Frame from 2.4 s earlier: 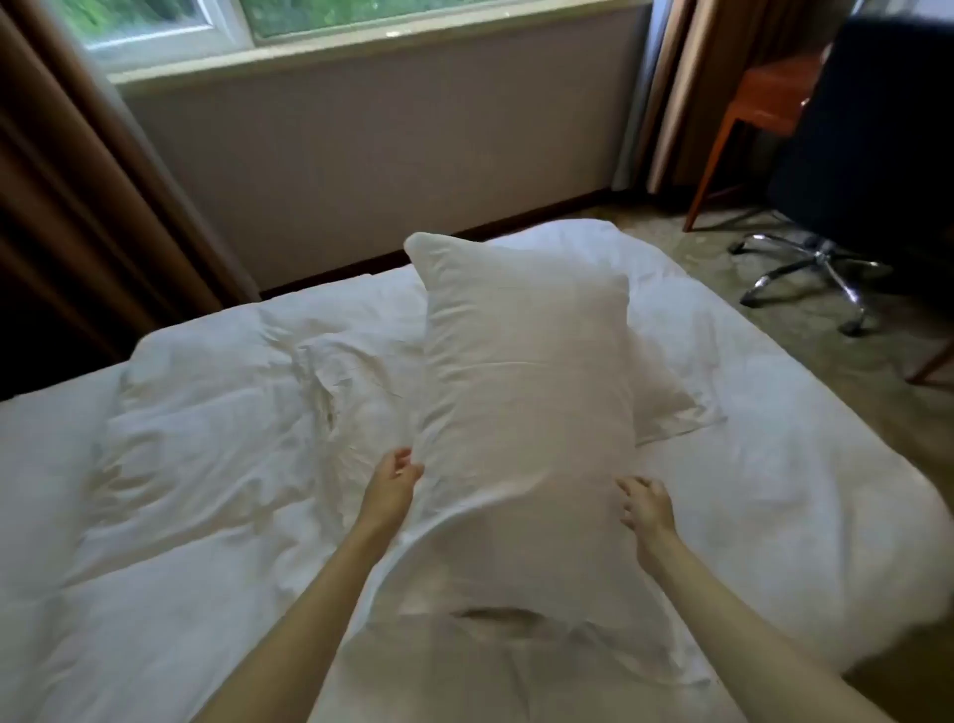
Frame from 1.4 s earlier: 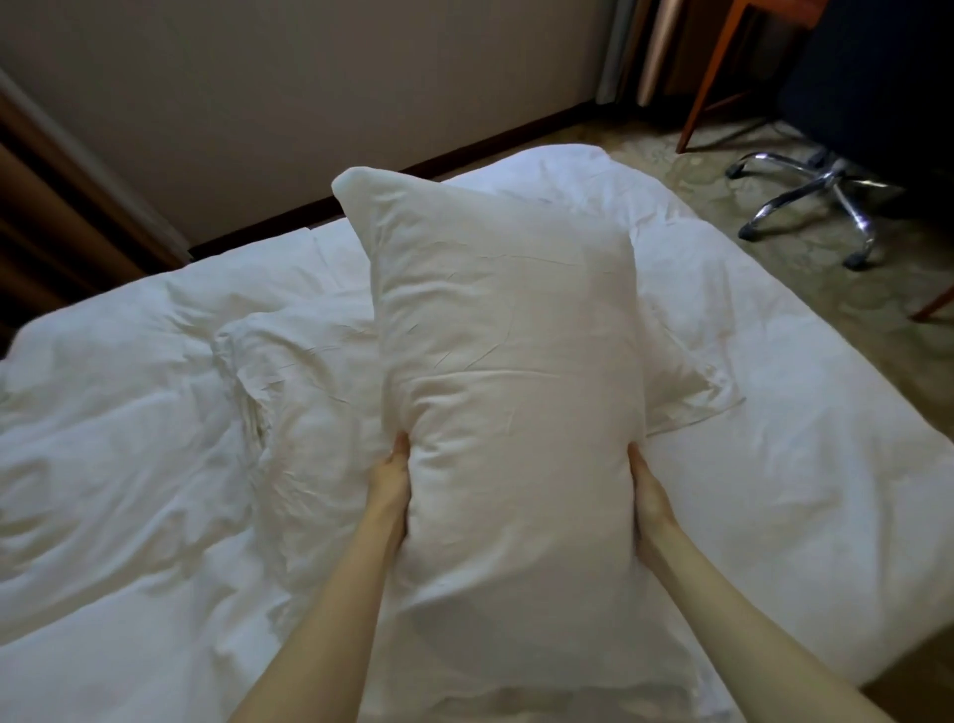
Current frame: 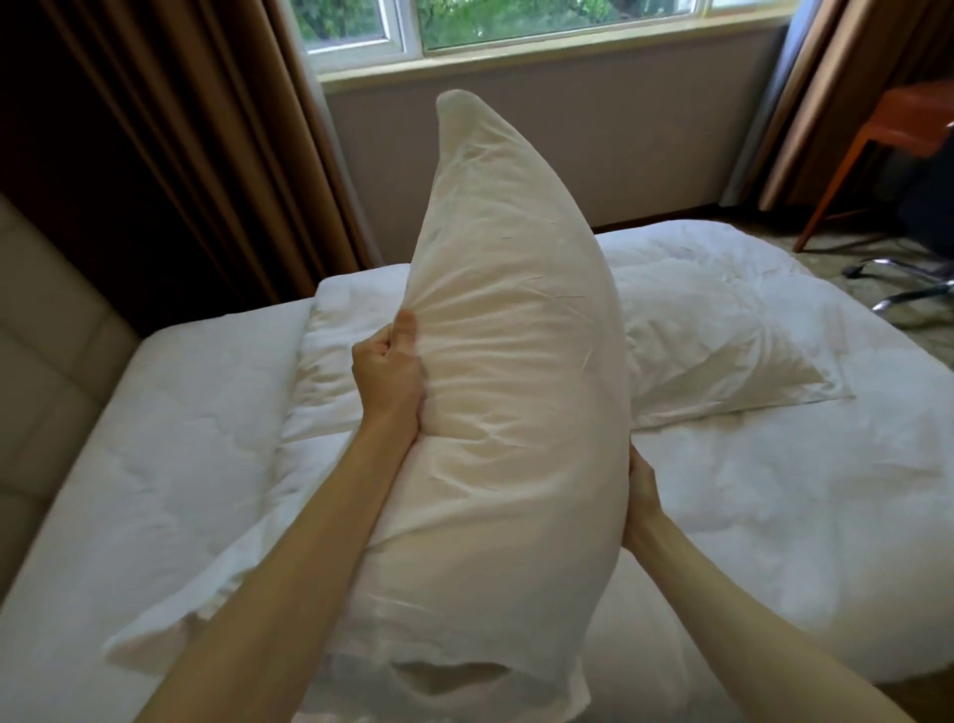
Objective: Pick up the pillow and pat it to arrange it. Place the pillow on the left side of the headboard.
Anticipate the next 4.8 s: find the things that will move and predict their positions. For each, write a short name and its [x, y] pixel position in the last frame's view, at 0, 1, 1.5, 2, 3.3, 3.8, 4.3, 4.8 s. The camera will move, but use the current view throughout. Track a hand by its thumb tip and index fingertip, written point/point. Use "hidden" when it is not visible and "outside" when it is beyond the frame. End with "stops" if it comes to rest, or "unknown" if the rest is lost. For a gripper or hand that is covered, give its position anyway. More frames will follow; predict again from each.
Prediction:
plump white pillow: [507, 417] [319, 495] [382, 502] [393, 512] [417, 504] [412, 510] [320, 483] [79, 419]
left hand: [405, 308]/[406, 360] [342, 426]/[356, 434] [282, 482]/[272, 486] [298, 489]/[307, 514] [293, 500]/[299, 516] [304, 488]/[321, 511] [200, 419]/[222, 435] outside
right hand: [617, 434]/[583, 435] [386, 497]/[382, 504] [466, 445]/[498, 448] [475, 475]/[502, 473] [521, 485]/[520, 497] [500, 460]/[504, 485] [426, 434]/[399, 442] [226, 416]/[197, 424]

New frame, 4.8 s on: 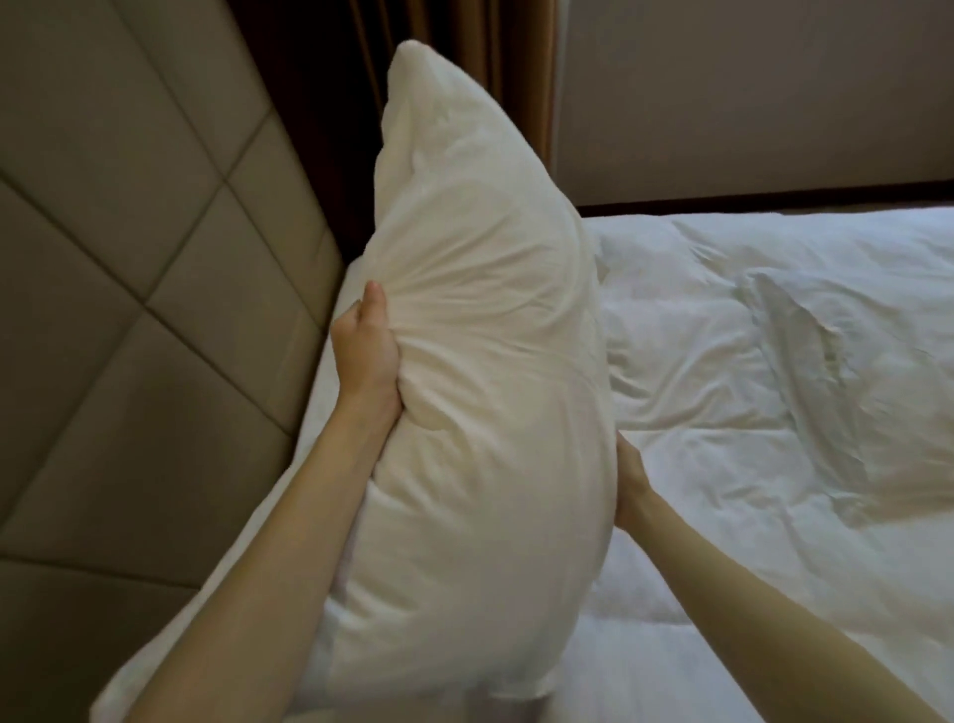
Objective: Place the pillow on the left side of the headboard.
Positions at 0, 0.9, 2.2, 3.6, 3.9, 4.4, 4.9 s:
plump white pillow: [477, 410] [353, 294] [357, 325] [367, 325] [360, 330] [346, 312] [328, 294]
left hand: [373, 279]/[404, 293] [251, 154]/[263, 161] [239, 323]/[229, 339] [250, 282]/[242, 299] [248, 301]/[244, 322] [206, 346]/[200, 362] [257, 430]/[261, 449]
right hand: [601, 421]/[570, 427] [386, 227]/[394, 231] [377, 356]/[386, 357] [402, 332]/[400, 342] [383, 364]/[382, 379] [374, 384]/[369, 392] [473, 400]/[467, 405]

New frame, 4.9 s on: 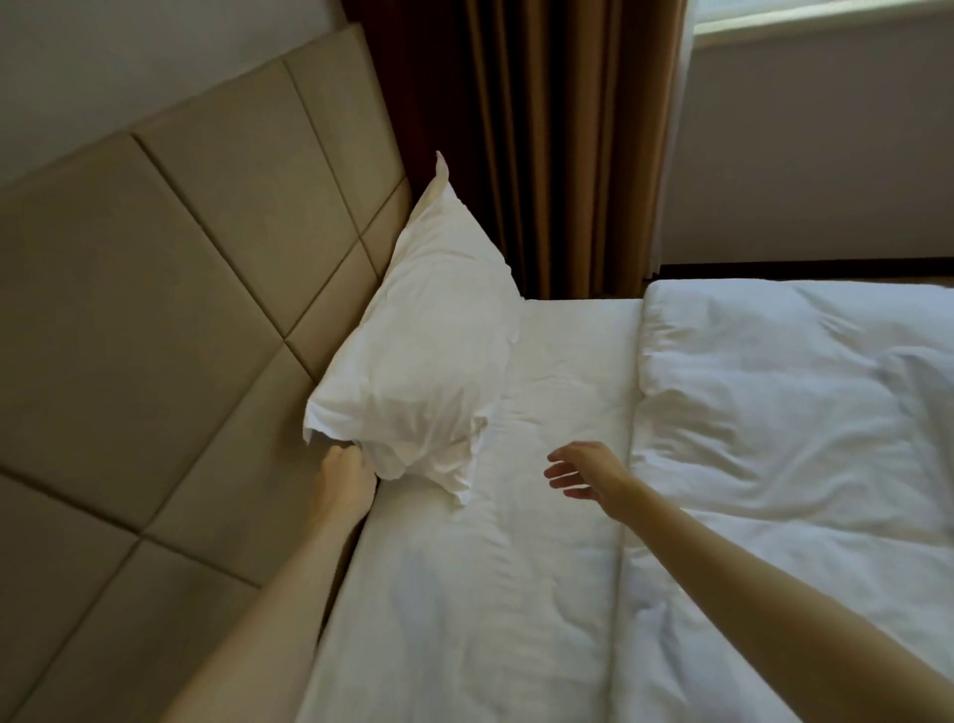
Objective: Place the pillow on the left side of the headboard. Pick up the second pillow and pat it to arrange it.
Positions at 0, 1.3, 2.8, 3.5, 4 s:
flatter wrinkled white pillow: [932, 410] [932, 410] [932, 410] outside outside
left hand: [356, 461]/[356, 479] [780, 692]/[810, 703] outside outside outside
right hand: [556, 460]/[549, 464] outside outside outside outside

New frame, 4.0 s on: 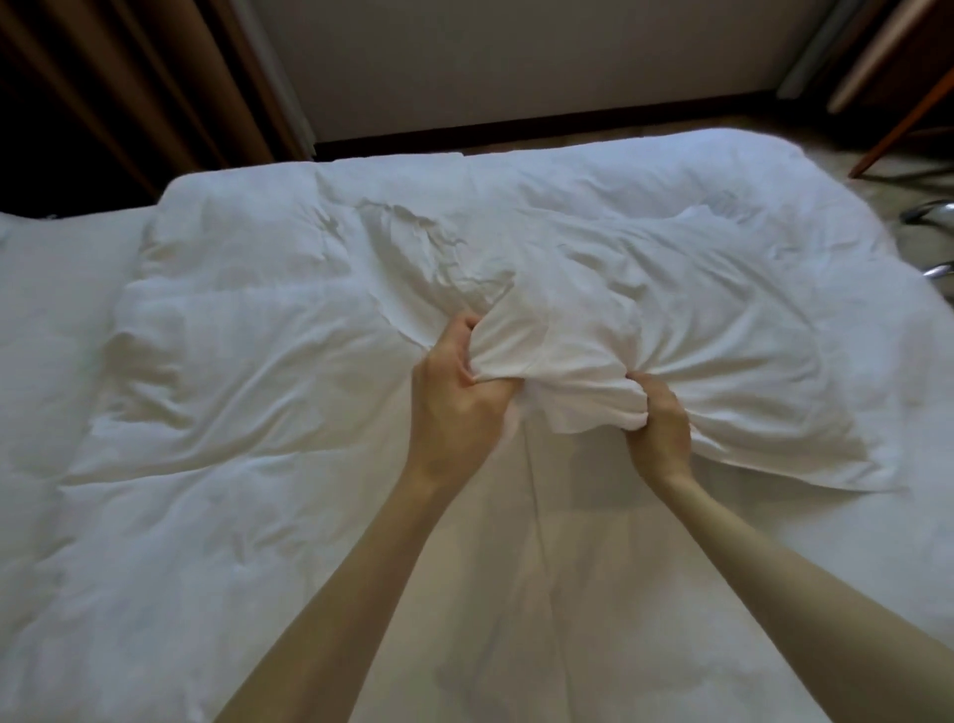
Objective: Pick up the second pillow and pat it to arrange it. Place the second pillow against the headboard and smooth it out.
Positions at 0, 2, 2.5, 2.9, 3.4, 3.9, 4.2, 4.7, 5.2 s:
flatter wrinkled white pillow: [626, 328] [59, 555] outside outside outside outside outside outside outside
left hand: [517, 362]/[508, 349] outside outside outside unknown

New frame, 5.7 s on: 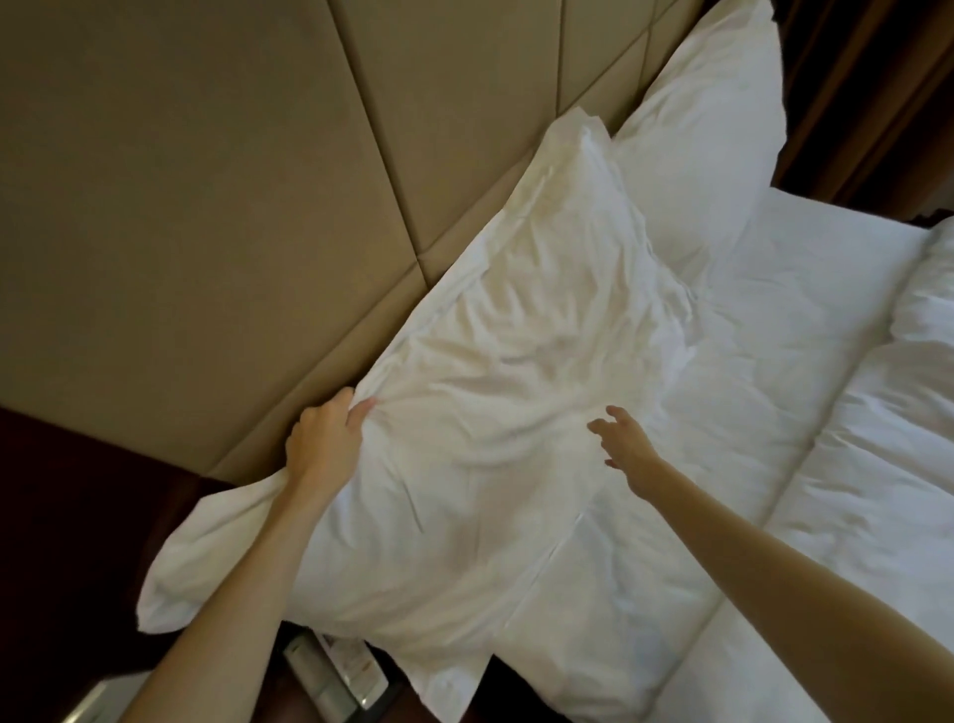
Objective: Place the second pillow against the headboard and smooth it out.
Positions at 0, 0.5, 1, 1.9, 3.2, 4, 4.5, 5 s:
flatter wrinkled white pillow: [484, 402] [479, 392] [477, 401] [490, 386] [487, 382] [474, 384] [471, 388] [477, 398]
left hand: [366, 393]/[350, 422] [356, 394]/[334, 411] [355, 422]/[335, 445] [373, 384]/[363, 412] [350, 392]/[347, 422] [367, 398]/[344, 408] [356, 389]/[332, 405] [349, 382]/[323, 397]
right hand: [591, 425]/[604, 410] [614, 312]/[647, 284] [571, 262]/[602, 247] [595, 211]/[596, 210] [632, 308]/[642, 318] [516, 398]/[512, 394] [438, 623]/[413, 607] [418, 444]/[429, 394]

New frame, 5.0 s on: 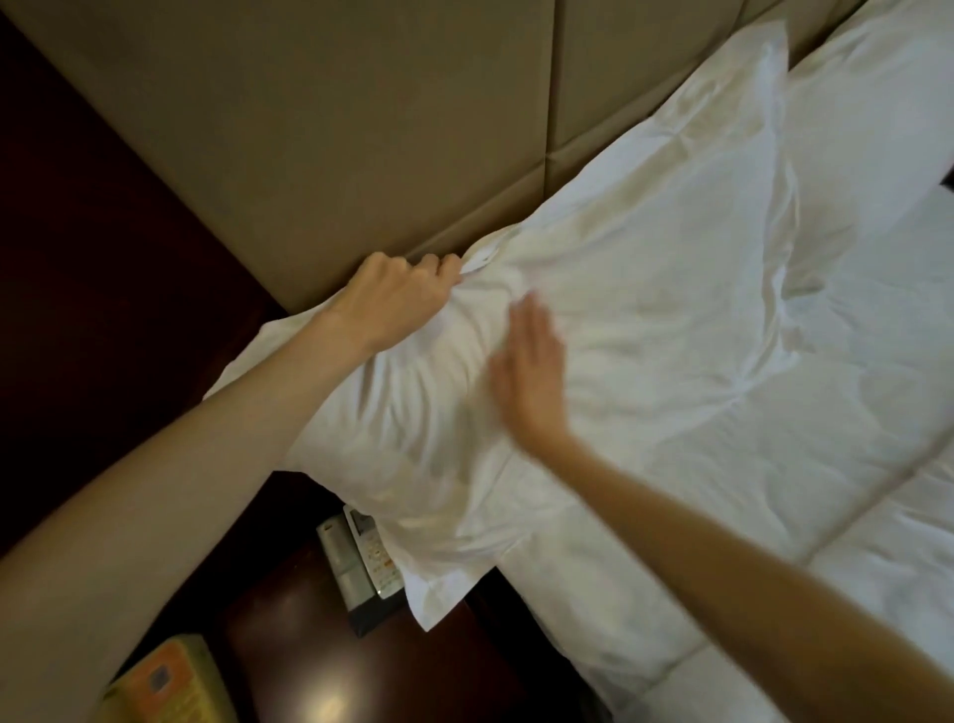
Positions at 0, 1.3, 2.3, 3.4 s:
flatter wrinkled white pillow: [574, 321] [562, 328] [564, 333] [565, 347]
left hand: [451, 268]/[420, 279] [402, 432]/[433, 387] [446, 534]/[449, 523] [748, 204]/[764, 160]
right hand: [501, 355]/[523, 307] [547, 534]/[528, 500] [646, 481]/[641, 474] [739, 334]/[763, 322]

